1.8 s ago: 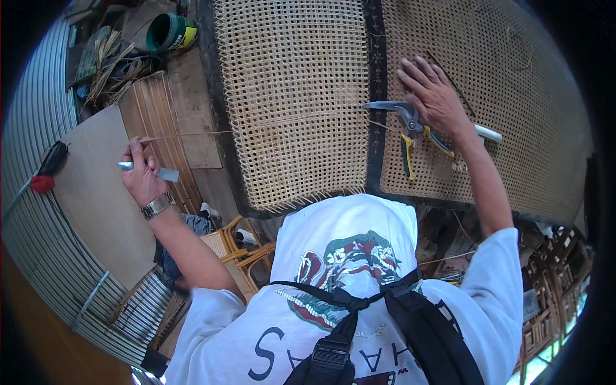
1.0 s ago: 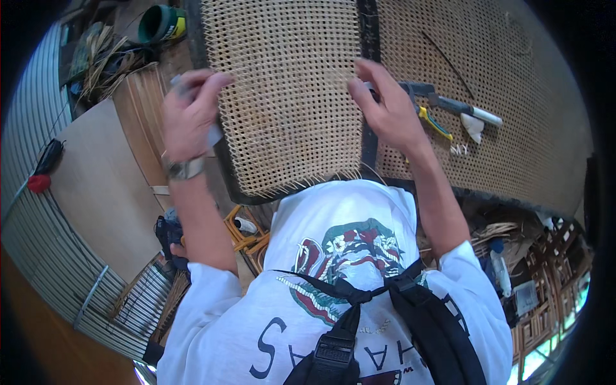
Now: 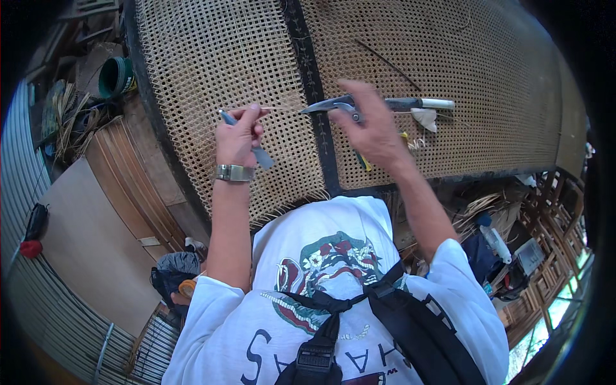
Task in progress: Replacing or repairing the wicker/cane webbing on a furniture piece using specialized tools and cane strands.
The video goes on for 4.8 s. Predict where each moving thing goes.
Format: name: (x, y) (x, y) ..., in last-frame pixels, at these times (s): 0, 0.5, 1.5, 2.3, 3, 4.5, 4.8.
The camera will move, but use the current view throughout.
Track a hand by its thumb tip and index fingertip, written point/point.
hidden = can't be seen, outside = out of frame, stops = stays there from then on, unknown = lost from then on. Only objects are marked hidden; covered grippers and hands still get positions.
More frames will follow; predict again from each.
long thin cane strand: (294, 110) (434, 132) (460, 110) (494, 112) (335, 170) (346, 64) (351, 55)
small flat metal weaving tool: (245, 138) (288, 155) hidden hidden (312, 195) (326, 169) (324, 165)
yellow-handled pruning shears: (352, 115) (352, 115) (358, 122) (404, 92) stops
long blue-grey blade: (332, 103) (344, 100) (337, 102) (413, 59) stops
dark tool with white handle: (423, 103) (423, 103) (438, 113) (439, 100) stops
left hand: (253, 103)/(254, 108) (309, 142)/(306, 140) (378, 135)/(372, 145) (405, 126)/(398, 128) (317, 176)/(317, 176) (322, 161)/(326, 162) (321, 160)/(322, 161)
right hand: (335, 112)/(343, 88) (363, 107)/(365, 103) (366, 96)/(363, 85) (435, 50)/(439, 50) (343, 171)/(347, 171) (314, 137)/(314, 135) (314, 138)/(311, 136)

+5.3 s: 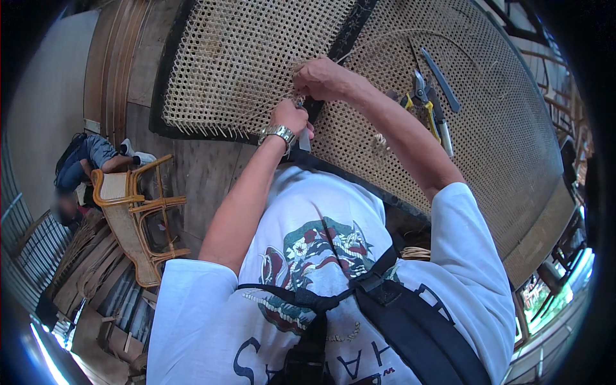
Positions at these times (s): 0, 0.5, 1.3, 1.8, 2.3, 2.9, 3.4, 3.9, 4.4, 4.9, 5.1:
long thin cane strand: (390, 34) (384, 37) (393, 29) (355, 55) (366, 48) (366, 47) (338, 69) (356, 57) (363, 54) stops
small flat metal weaving tool: (302, 123) (309, 126) (295, 126) (293, 127) (292, 129) (292, 115) (274, 131) (255, 148) (282, 122) (295, 132) (287, 119)
left hand: (301, 114)/(305, 119) (305, 109)/(309, 116) (300, 103)/(301, 112) (267, 134)/(269, 139) (292, 113)/(294, 121) (290, 107)/(290, 113) (236, 147)/(226, 159) (256, 133)/(257, 136) (283, 120)/(284, 123) (290, 114)/(292, 120) (287, 112)/(287, 118)
right hand: (304, 93)/(300, 89) (299, 84)/(298, 82) (309, 98)/(311, 92) (283, 116)/(283, 113) (302, 93)/(306, 89) (297, 100)/(301, 95) (299, 123)/(294, 112) (276, 112)/(272, 109) (296, 94)/(298, 92) stops

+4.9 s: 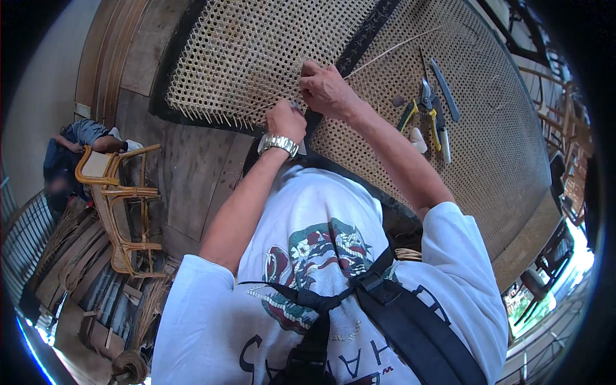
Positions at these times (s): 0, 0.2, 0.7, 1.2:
long thin cane strand: (377, 57) (377, 59) (374, 58) (392, 56)
small flat metal weaving tool: (298, 127) (291, 113) hidden hidden
left hand: (295, 109)/(296, 115) (292, 107)/(291, 113) (291, 100)/(284, 105) (265, 115)/(244, 124)
right hand: (306, 92)/(307, 91) (304, 93)/(304, 89) (300, 102)/(299, 97) (321, 85)/(328, 76)

